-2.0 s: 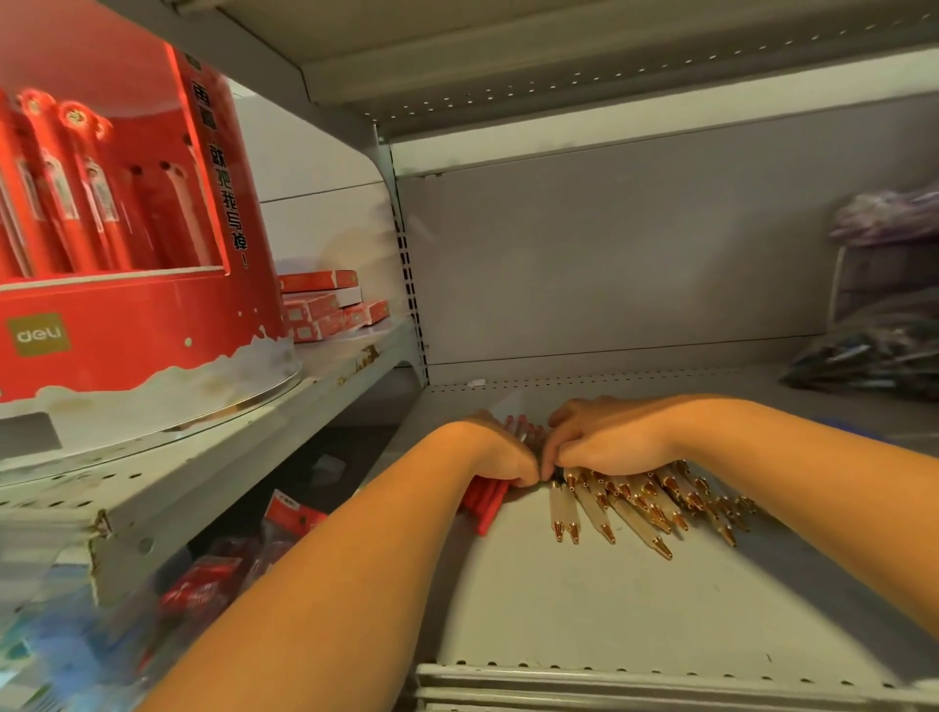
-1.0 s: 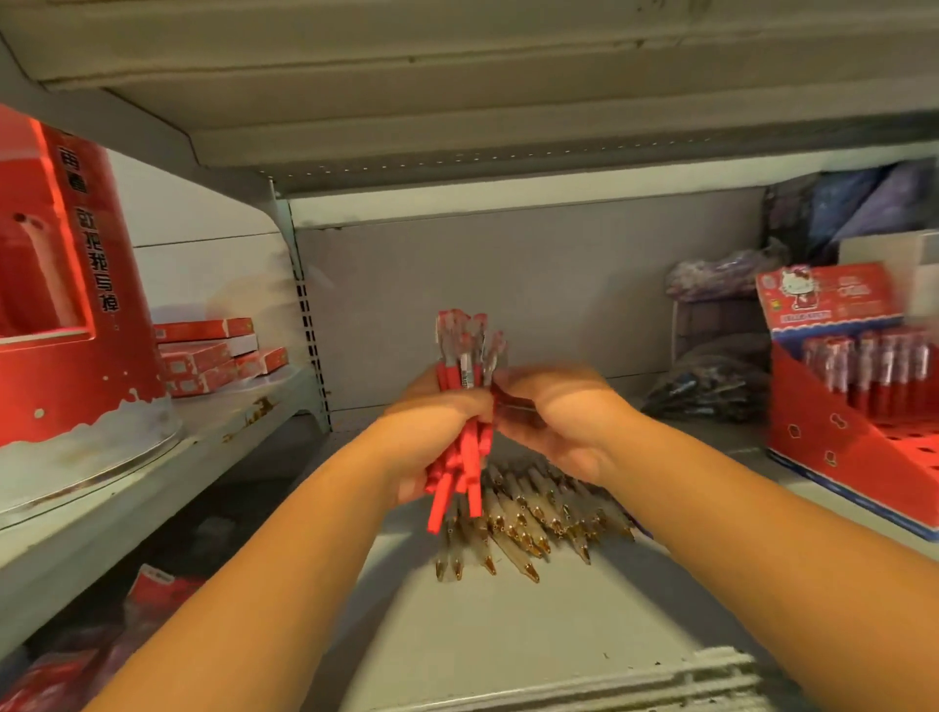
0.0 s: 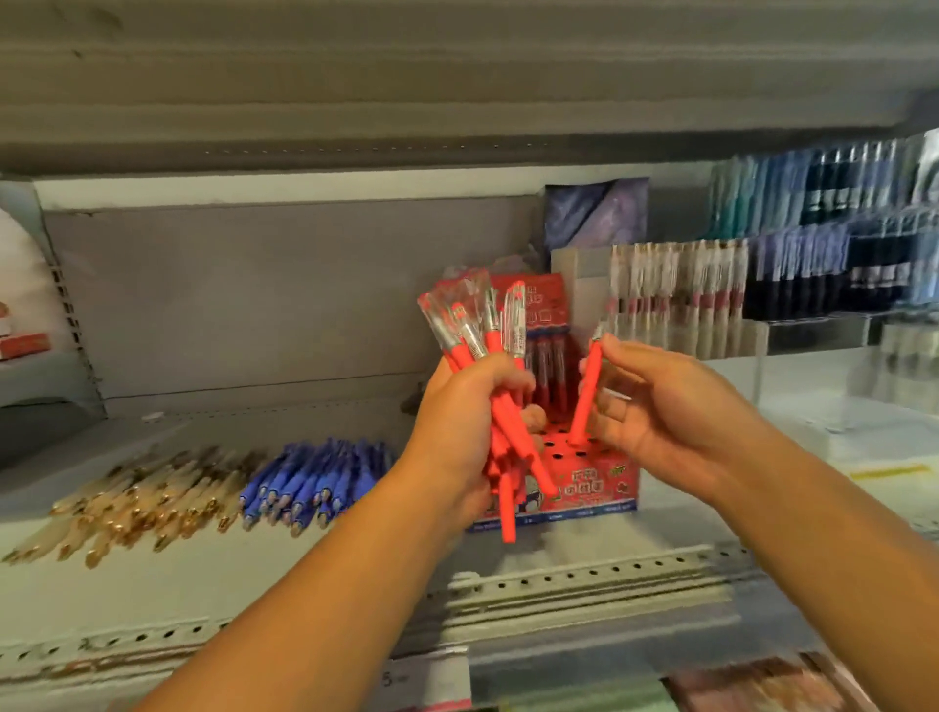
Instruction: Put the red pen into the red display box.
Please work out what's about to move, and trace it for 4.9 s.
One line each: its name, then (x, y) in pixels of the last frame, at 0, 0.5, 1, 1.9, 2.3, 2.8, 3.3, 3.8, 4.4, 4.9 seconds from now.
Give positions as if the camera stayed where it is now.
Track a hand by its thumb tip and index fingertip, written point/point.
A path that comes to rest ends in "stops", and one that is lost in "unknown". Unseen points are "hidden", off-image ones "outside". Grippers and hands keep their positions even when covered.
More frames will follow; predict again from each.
bunch of red pens: (491, 399) (452, 316) (428, 325) (436, 344) (445, 355) (423, 345) (438, 353) (444, 356) (450, 367) (432, 356)
red pen with clear cap: (588, 385) (519, 333) (483, 360) (470, 376) (472, 380) stops
red pen with clear cap: hidden hidden hidden hidden (485, 346) (520, 345) (512, 368) (492, 381) stops
red pen with clear cap: hidden hidden hidden hidden hidden hidden hidden hidden (481, 367) (503, 340)
left hand: (528, 388)/(513, 358) (485, 312)/(470, 313) (457, 319)/(446, 309) (470, 344)/(467, 343) (475, 346)/(469, 341) (452, 339)/(442, 332) (471, 352)/(459, 346) (480, 353)/(465, 351) (484, 356)/(486, 361) (463, 347)/(469, 353)
right hand: (589, 343)/(586, 350) (501, 312)/(516, 288) (475, 354)/(480, 298) (478, 347)/(470, 323) (500, 301)/(500, 303) (533, 294)/(547, 290) (505, 331)/(529, 314) (486, 365)/(488, 340) (497, 335)/(498, 319) (530, 304)/(531, 298)

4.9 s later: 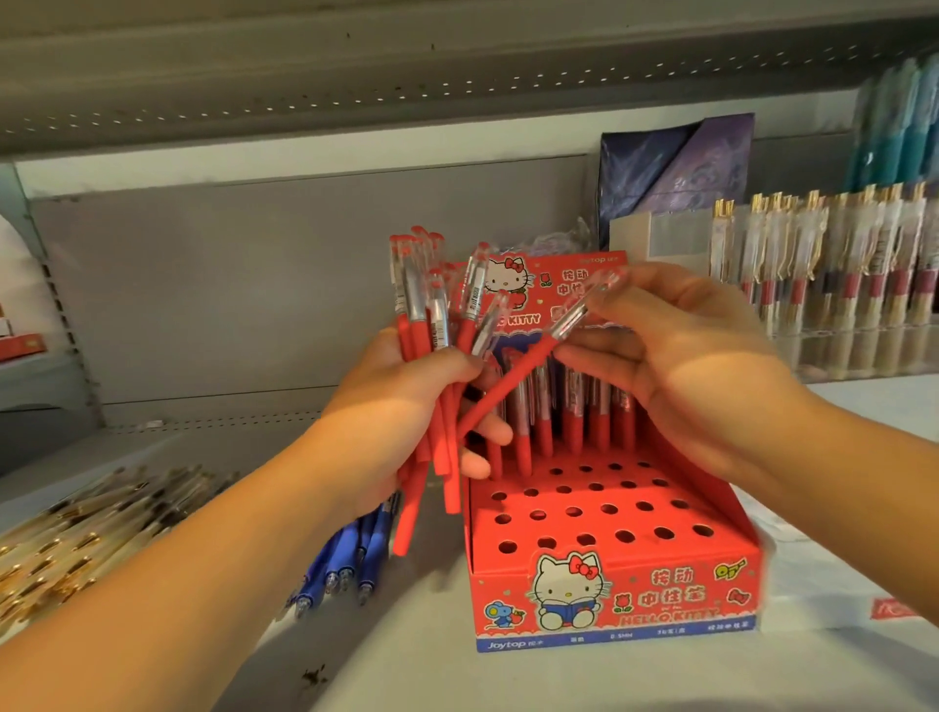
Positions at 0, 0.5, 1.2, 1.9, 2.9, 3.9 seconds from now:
bunch of red pens: (433, 374) (443, 374) (449, 383) (460, 392) (451, 376) (485, 410)
red pen with clear cap: (536, 355) (569, 379) (546, 412) stops
red pen with clear cap: hidden hidden hidden (530, 363) (581, 391) (580, 413)
left hand: (479, 361)/(487, 370) (486, 366)/(486, 366) (496, 366)/(492, 355) (519, 374)/(525, 353) (500, 369)/(496, 375) (549, 398)/(537, 405)
right hand: (581, 295)/(582, 287) (565, 319)/(568, 273) (529, 387)/(554, 390) (583, 290)/(569, 292) (572, 326)/(564, 311) (573, 322)/(566, 307)

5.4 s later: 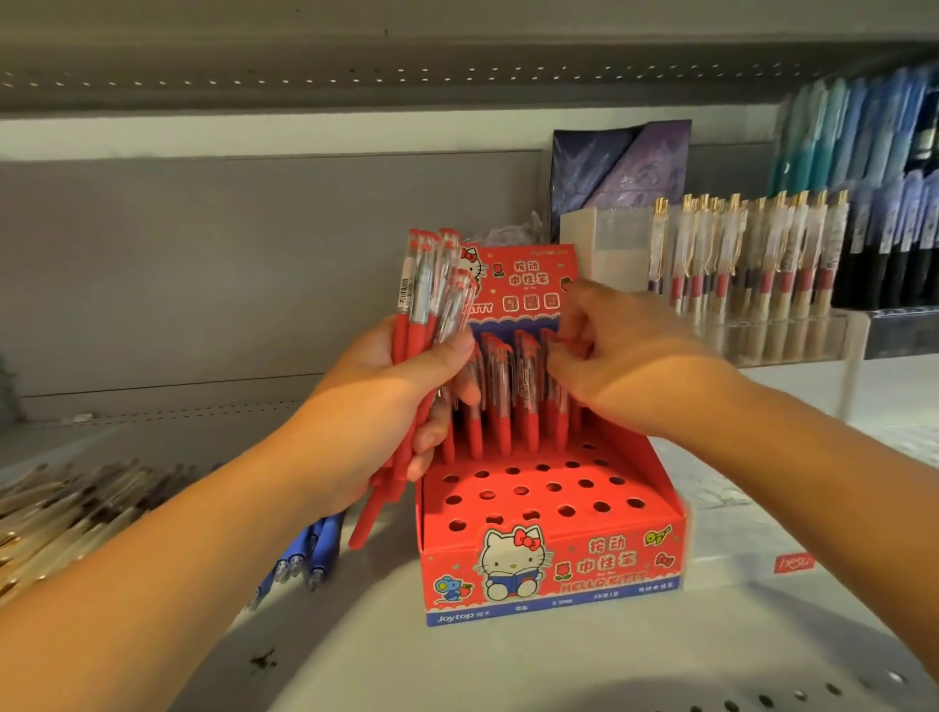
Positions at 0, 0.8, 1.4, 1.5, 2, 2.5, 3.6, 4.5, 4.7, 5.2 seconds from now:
bunch of red pens: (412, 370) (431, 385) (427, 370) (421, 367) (407, 365) (408, 360) (415, 350) (401, 317) (396, 301) (391, 313)
red pen with clear cap: hidden (463, 378) (540, 310) (548, 306) (577, 361) (582, 381) hidden (579, 399) stops
red pen with clear cap: hidden hidden hidden hidden hidden hidden (415, 419) (505, 345) (473, 385) (436, 414)
left hand: (473, 339)/(465, 356) (493, 363)/(488, 378) (481, 356)/(476, 356) (466, 346)/(463, 351) (452, 332)/(451, 337) (450, 323)/(452, 331) (468, 327)/(474, 331) (424, 315)/(423, 322) (420, 299)/(420, 313) (417, 302)/(422, 317)
right hand: (551, 348)/(560, 340) (479, 338)/(476, 349) (577, 242)/(594, 231) (586, 246)/(599, 223) (564, 306)/(547, 267) (573, 322)/(566, 308) (493, 334)/(482, 335) (549, 283)/(574, 249) (509, 324)/(531, 288) (469, 376)/(454, 332)

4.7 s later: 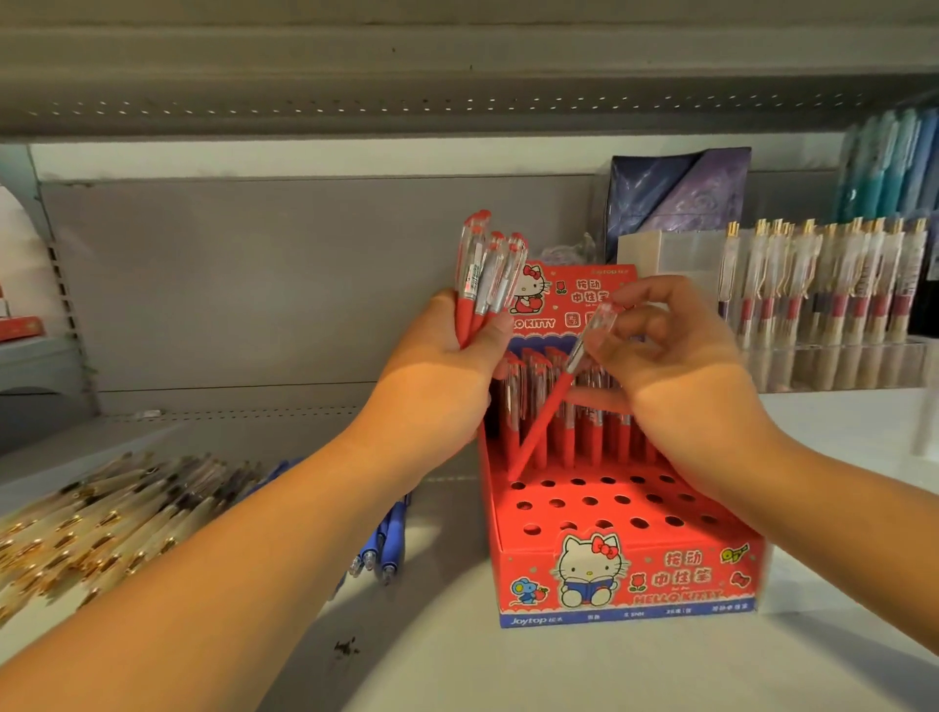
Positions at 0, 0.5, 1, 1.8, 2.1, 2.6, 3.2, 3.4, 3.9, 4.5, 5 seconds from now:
bunch of red pens: (478, 311) (474, 323) (504, 338) (468, 300) (477, 315) (487, 327) (518, 349) (488, 308) (490, 309) (516, 340) (535, 358)
red pen with clear cap: (559, 392) (527, 418) (522, 431) stops
red pen with clear cap: hidden hidden (539, 341) (588, 371) (574, 389) (547, 426) stops
red pen with clear cap: hidden hidden hidden hidden hidden hidden (552, 388) (596, 357) (603, 387) (579, 419) (581, 421)
left hand: (501, 311)/(502, 324) (498, 313)/(504, 327) (545, 329)/(547, 347) (492, 300)/(497, 316) (503, 306)/(509, 332) (525, 309)/(532, 320) (557, 345)/(575, 358) (521, 312)/(546, 331) (515, 318)/(537, 337) (549, 341)/(571, 344) (580, 370)/(596, 378)
right hand: (583, 337)/(608, 303) (542, 386)/(537, 342) (563, 327)/(559, 309) (608, 321)/(621, 278) (583, 343)/(590, 296) (546, 386)/(526, 365) (603, 311)/(575, 313) (634, 281)/(617, 278) (603, 317)/(616, 289) (566, 385)/(562, 367) (611, 308)/(610, 277)

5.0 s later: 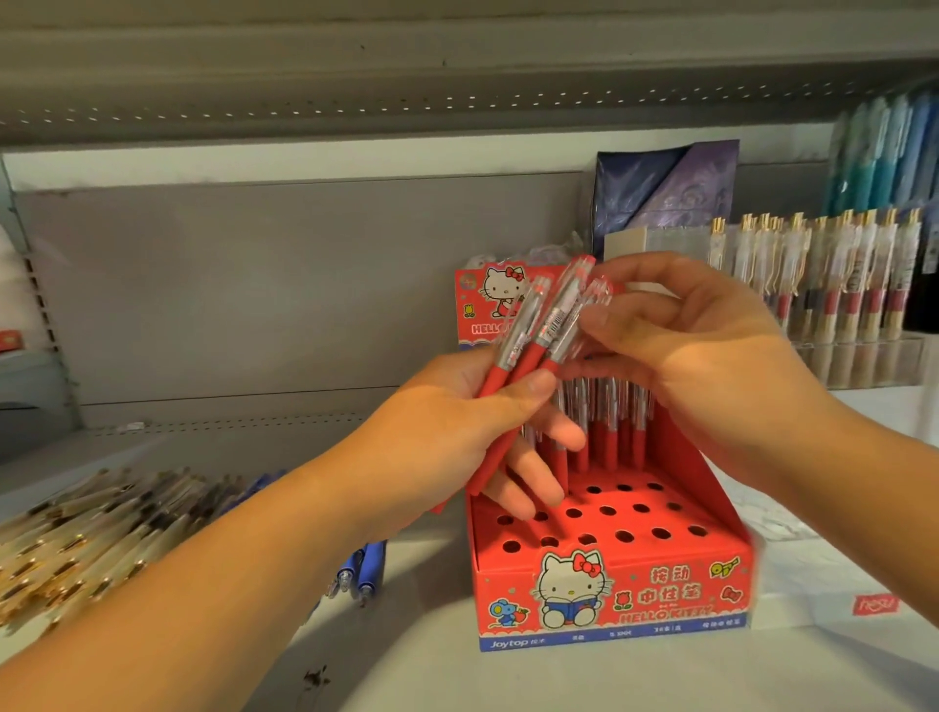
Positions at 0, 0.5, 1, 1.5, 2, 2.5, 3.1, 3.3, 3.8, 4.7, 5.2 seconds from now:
bunch of red pens: (511, 367) (487, 342) (492, 349) (504, 366) (505, 385) hidden hidden hidden hidden hidden hidden
red pen with clear cap: (540, 382) (603, 373) (593, 402) (593, 429) stops
red pen with clear cap: hidden hidden (521, 344) (527, 363) (556, 390) (627, 362) (622, 406) (622, 419) (626, 429) stops
red pen with clear cap: hidden hidden (465, 357) (476, 371) (499, 395) (483, 365) (526, 379) (533, 388) (553, 417) (656, 375) (649, 397)
left hand: (556, 379)/(575, 386) (521, 346)/(548, 362) (512, 345)/(536, 368) (531, 360)/(544, 369) (560, 390)/(579, 396) (522, 324)/(519, 378) (544, 371)/(567, 376) (549, 382)/(562, 376) (566, 409)/(583, 409) (500, 419)/(461, 364) (465, 476)/(520, 432)
right hand: (588, 313)/(588, 280) (609, 295)/(620, 263) (580, 337)/(585, 305) (586, 382)/(579, 365) (610, 306)/(597, 270) (630, 277)/(644, 253) (610, 331)/(606, 314) (605, 357)/(607, 340) (601, 317)/(582, 279) (639, 298)/(639, 275) (630, 325)/(626, 307)

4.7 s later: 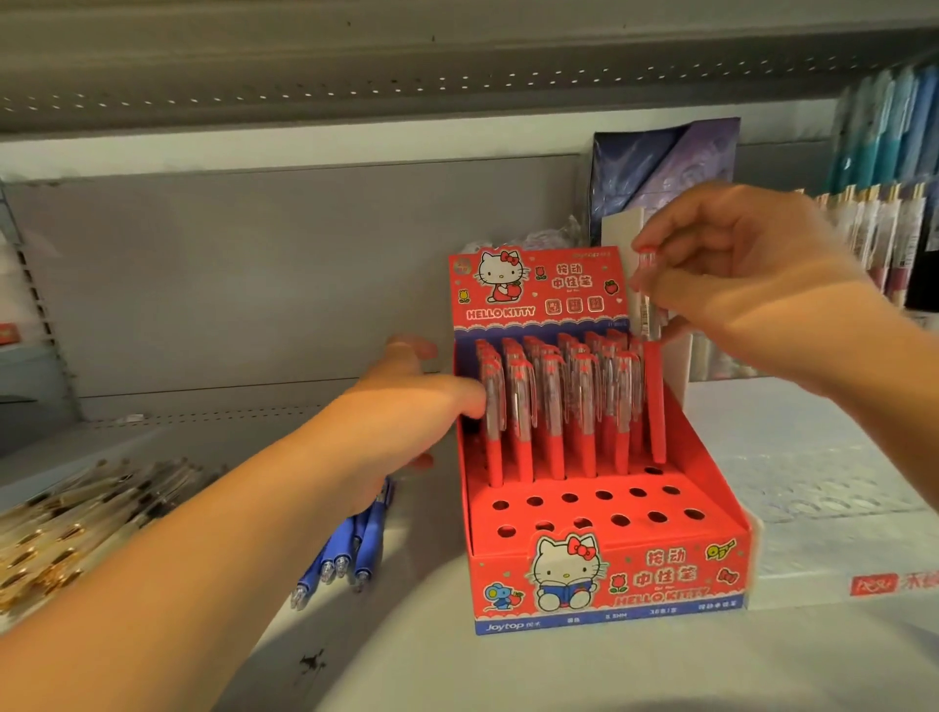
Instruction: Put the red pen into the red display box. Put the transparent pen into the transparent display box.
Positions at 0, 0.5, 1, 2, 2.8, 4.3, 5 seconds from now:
red pen with clear cap: (651, 357) (645, 380) (654, 405) hidden hidden hidden hidden
bunch of transparent gold-tipped pens: (54, 526) (54, 526) (54, 526) (54, 526) (54, 526) (3, 560) outside
left hand: (494, 404)/(455, 349) (460, 462)/(515, 417) (461, 465)/(522, 421) (301, 468)/(298, 425) outside (31, 556)/(2, 560) outside/(3, 541)
right hand: (634, 279)/(634, 255) (626, 307)/(621, 288) (640, 351)/(637, 339) (429, 399)/(416, 344) outside/(82, 476) (18, 548)/(80, 502) (0, 559)/(75, 502)

